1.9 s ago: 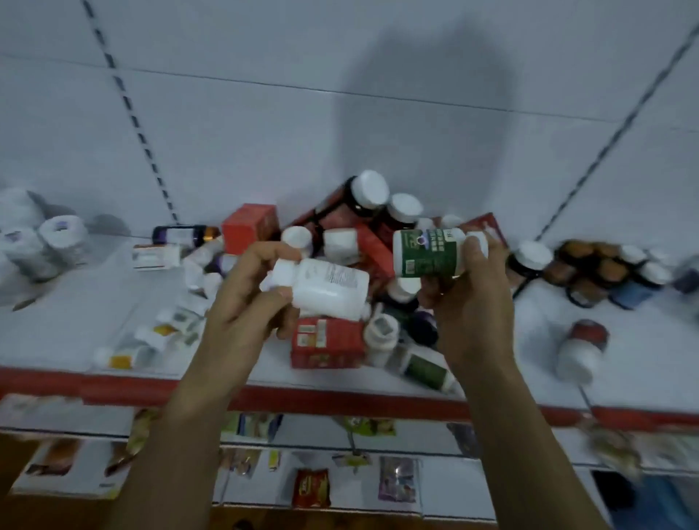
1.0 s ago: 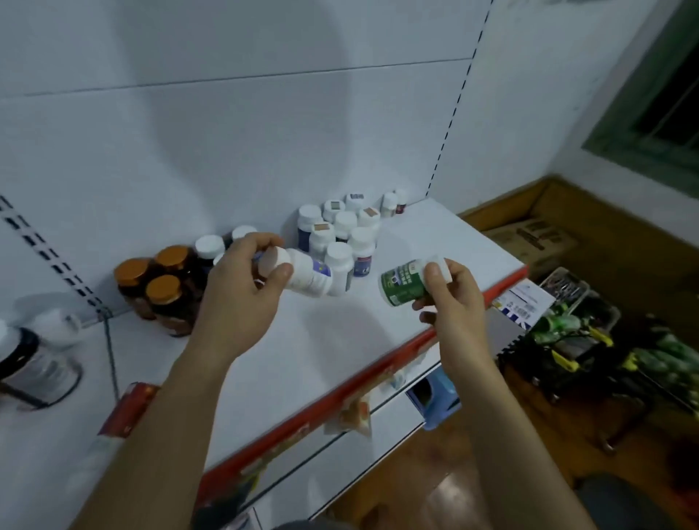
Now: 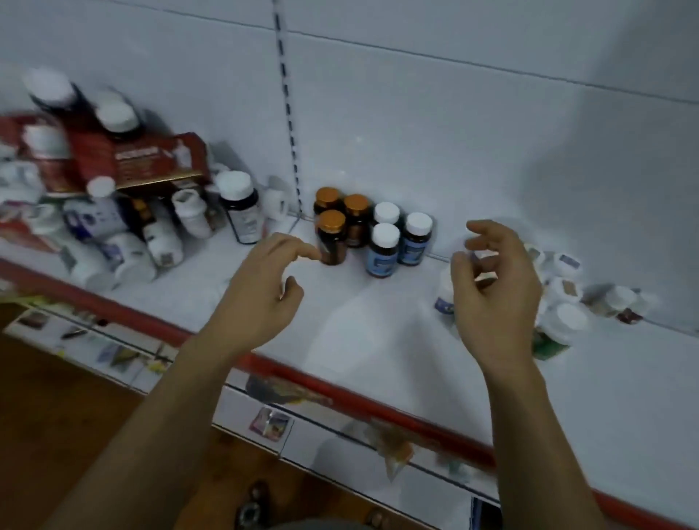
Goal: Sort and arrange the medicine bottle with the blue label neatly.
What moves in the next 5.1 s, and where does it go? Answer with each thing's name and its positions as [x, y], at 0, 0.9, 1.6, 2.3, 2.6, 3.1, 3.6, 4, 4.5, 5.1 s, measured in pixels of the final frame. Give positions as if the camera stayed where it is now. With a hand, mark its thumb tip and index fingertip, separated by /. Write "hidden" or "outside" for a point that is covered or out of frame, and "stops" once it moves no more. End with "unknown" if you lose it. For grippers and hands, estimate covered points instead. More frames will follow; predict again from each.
white bottle with green label: [90, 268] [94, 273] [50, 251] [224, 246] [380, 295] [439, 309] stops
white bottle with blue picture label: [129, 260] [128, 255] [135, 226] [360, 281] [502, 346] [512, 346] [472, 343] hidden hidden hidden
white bottle with red label: [242, 287] [242, 287] [242, 287] [242, 287] [242, 287] [242, 287] [244, 290] [242, 253] [240, 248] [248, 245]
flat red box with doctor picture: [147, 162] [147, 162] [147, 162] [147, 162] [147, 162] [147, 162] [147, 162] [147, 162] [162, 164] [183, 240]
left hand: [288, 281]/[316, 260] [56, 281]/[87, 241] [39, 273]/[27, 241] [213, 260]/[229, 213] [388, 315]/[379, 272] [434, 332]/[424, 270] [146, 264]/[152, 246] [127, 229]/[133, 209] [146, 190]/[146, 131] [168, 253]/[187, 213]
right hand: [463, 254]/[469, 228] [91, 261]/[118, 246] [108, 241]/[129, 210] [391, 275]/[389, 260] [509, 338]/[538, 324] [506, 337]/[559, 326] [257, 302]/[239, 257] [209, 263]/[213, 231] [207, 245]/[228, 225] [226, 231]/[254, 222]

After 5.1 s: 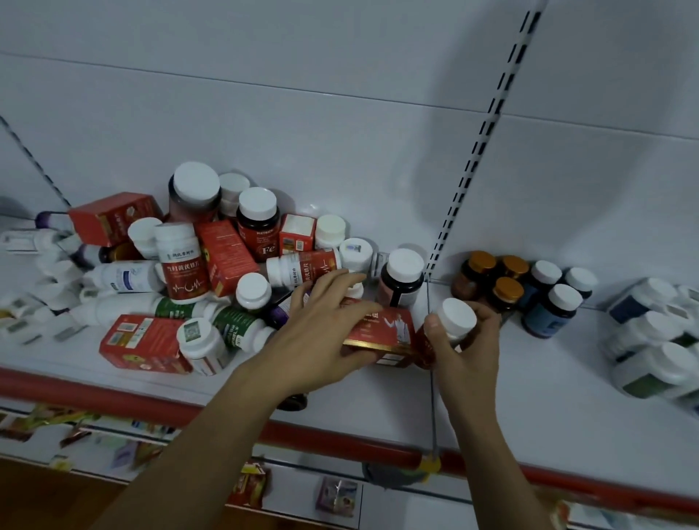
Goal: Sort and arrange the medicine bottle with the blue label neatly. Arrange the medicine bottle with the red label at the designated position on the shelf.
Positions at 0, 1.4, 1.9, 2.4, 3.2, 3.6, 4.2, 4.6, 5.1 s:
white bottle with red label: [448, 329] outside outside outside outside outside stops
white bottle with red label: [304, 268] outside outside outside outside outside outside stops
left hand: [378, 354]/[382, 303] outside outside outside outside outside outside outside outside
right hand: [431, 318]/[459, 304] outside outside outside outside outside outside outside outside

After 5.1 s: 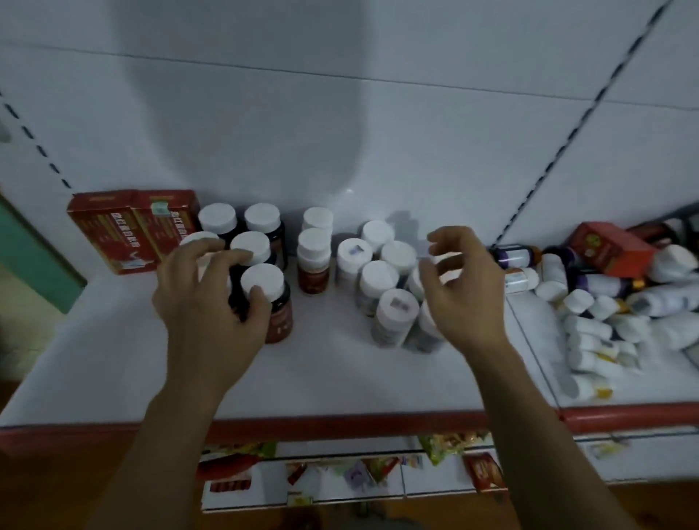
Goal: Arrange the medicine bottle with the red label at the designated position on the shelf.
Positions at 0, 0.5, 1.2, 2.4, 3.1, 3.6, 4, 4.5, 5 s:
purple bottle with orange cap: [516, 257] [505, 258] [688, 220] [510, 245] stops
purple bottle with orange cap: [561, 257] [572, 258] [585, 259] [496, 226] [486, 249] stops
white bottle with orange stripe: [520, 281] [520, 281] [520, 281] [520, 281] [509, 288] [580, 273] outside outside outside
white bottle with orange stripe: [552, 278] hidden hidden hidden hidden outside outside outside outside
left hand: [255, 289]/[242, 255] [486, 287]/[488, 269] [606, 276]/[583, 262] [507, 246]/[504, 215] [537, 291]/[506, 272] [609, 269]/[593, 245] outside outside outside
right hand: [426, 261]/[432, 240] [521, 270]/[510, 243] outside [533, 244]/[518, 217] [539, 276]/[547, 259] outside outside outside outside

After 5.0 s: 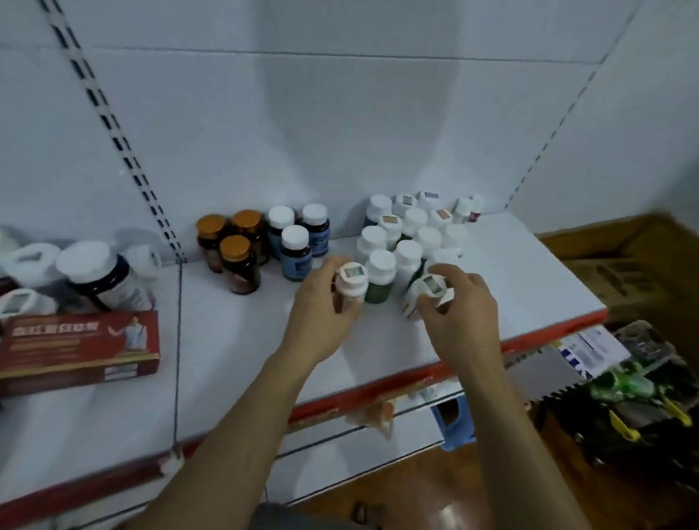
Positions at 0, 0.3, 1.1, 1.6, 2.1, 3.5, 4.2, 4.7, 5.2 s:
flat red box with doctor picture: [79, 350] [79, 350] [91, 281] [1, 256] outside hidden hidden hidden hidden
left hand: [358, 298]/[353, 263] [270, 310]/[261, 279] outside outside unknown
right hand: [420, 294]/[428, 267] [405, 263]/[411, 256] [48, 325]/[89, 267] outside outside unknown

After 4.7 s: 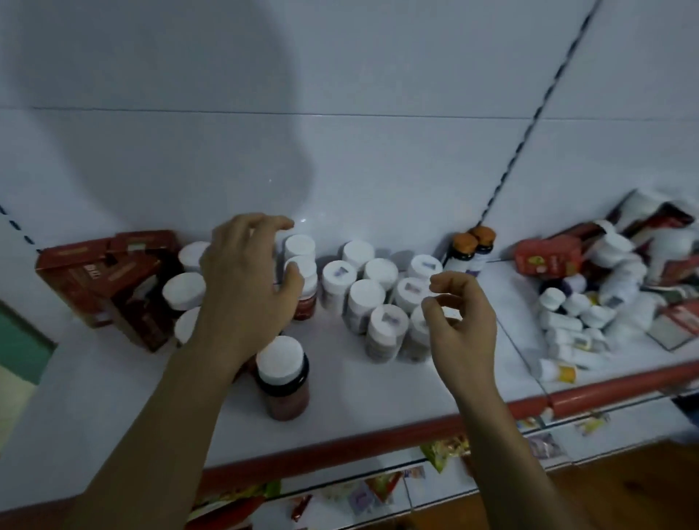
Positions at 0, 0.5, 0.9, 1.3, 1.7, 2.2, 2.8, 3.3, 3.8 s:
purple bottle with orange cap: [571, 283] [571, 283] [583, 282] [568, 239] [489, 274] [480, 270] stops
white bottle with red label: [610, 252] [610, 252] [610, 252] [610, 252] [628, 236] [565, 234] [342, 313] [364, 299] [364, 299]
small red carton: [548, 256] [548, 256] [548, 256] [548, 256] [548, 256] [548, 256] [548, 256] [548, 256] [542, 241]
left hand: [289, 265]/[289, 231] [544, 270]/[536, 251] [584, 287]/[569, 273] [564, 228]/[567, 225] [497, 285]/[498, 257] [477, 300]/[478, 299] [316, 358]/[296, 338] [446, 257]/[446, 245] [563, 258]/[545, 209]
right hand: [430, 299]/[433, 283] [625, 284]/[616, 270] [642, 286]/[627, 273] [646, 259]/[655, 226] [635, 226]/[652, 203] [602, 212]/[595, 201] [332, 312]/[321, 286] [527, 252]/[526, 237] [566, 233]/[576, 227]

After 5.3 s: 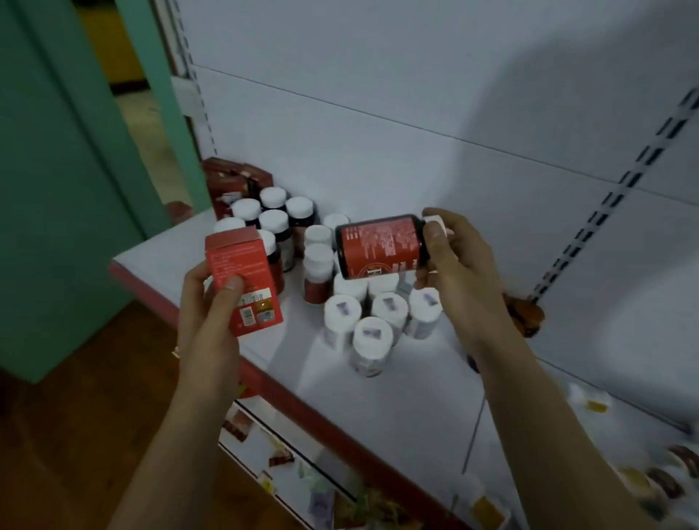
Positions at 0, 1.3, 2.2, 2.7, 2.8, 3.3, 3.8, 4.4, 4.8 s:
small red carton: [244, 281] [389, 346] [429, 330] [429, 330] [429, 330] [429, 330] [429, 330] [429, 330] hidden
dark Fe bottle with red label: [388, 245] [268, 300] [268, 300] [268, 300] [268, 300] [268, 300] [268, 300] [268, 300] hidden
small red carton: outside outside outside outside outside [442, 389] [434, 376] [434, 376] hidden
small red carton: hidden hidden outside outside outside [586, 407] [528, 386] [528, 386] hidden
tiny white bottle with yellow label: [484, 505] [484, 505] [484, 505] [484, 505] [484, 505] [484, 505] [484, 505] [583, 464] outside
tiny white bottle with yellow label: [590, 400] [590, 400] [590, 400] [590, 400] [590, 400] [590, 400] [590, 400] outside hidden
left hand: [236, 271]/[227, 252] [376, 341]/[423, 300] outside outside outside [467, 412]/[430, 376] [472, 473]/[492, 453] [615, 489]/[595, 448] outside
right hand: [434, 223]/[423, 215] [470, 320]/[467, 311] outside outside outside [563, 389]/[594, 362] [584, 387]/[563, 357] outside unknown

